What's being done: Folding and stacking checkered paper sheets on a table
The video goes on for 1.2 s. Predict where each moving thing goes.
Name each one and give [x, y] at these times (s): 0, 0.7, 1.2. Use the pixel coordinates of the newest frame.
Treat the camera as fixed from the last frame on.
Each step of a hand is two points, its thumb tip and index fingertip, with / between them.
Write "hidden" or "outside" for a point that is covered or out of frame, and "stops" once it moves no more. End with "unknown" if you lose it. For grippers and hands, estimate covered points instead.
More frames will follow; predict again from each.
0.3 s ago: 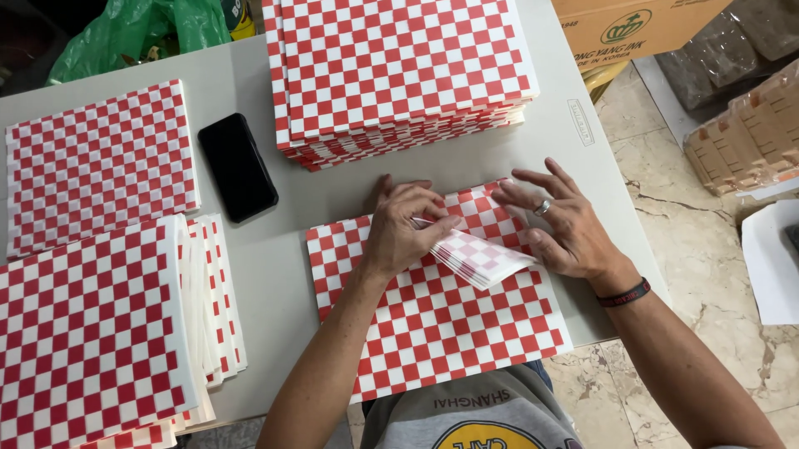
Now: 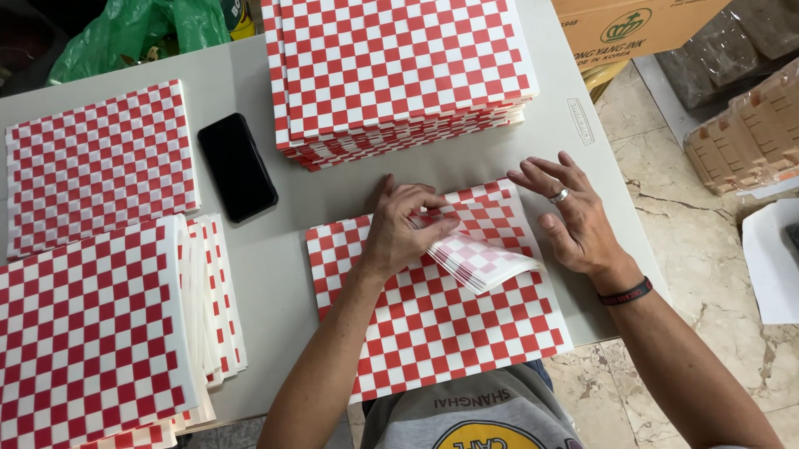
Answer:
left hand: [456, 228]/[445, 204] [455, 225]/[447, 209] [450, 212]/[436, 232]
right hand: [542, 220]/[523, 163] [526, 232]/[504, 176] [525, 215]/[502, 186]

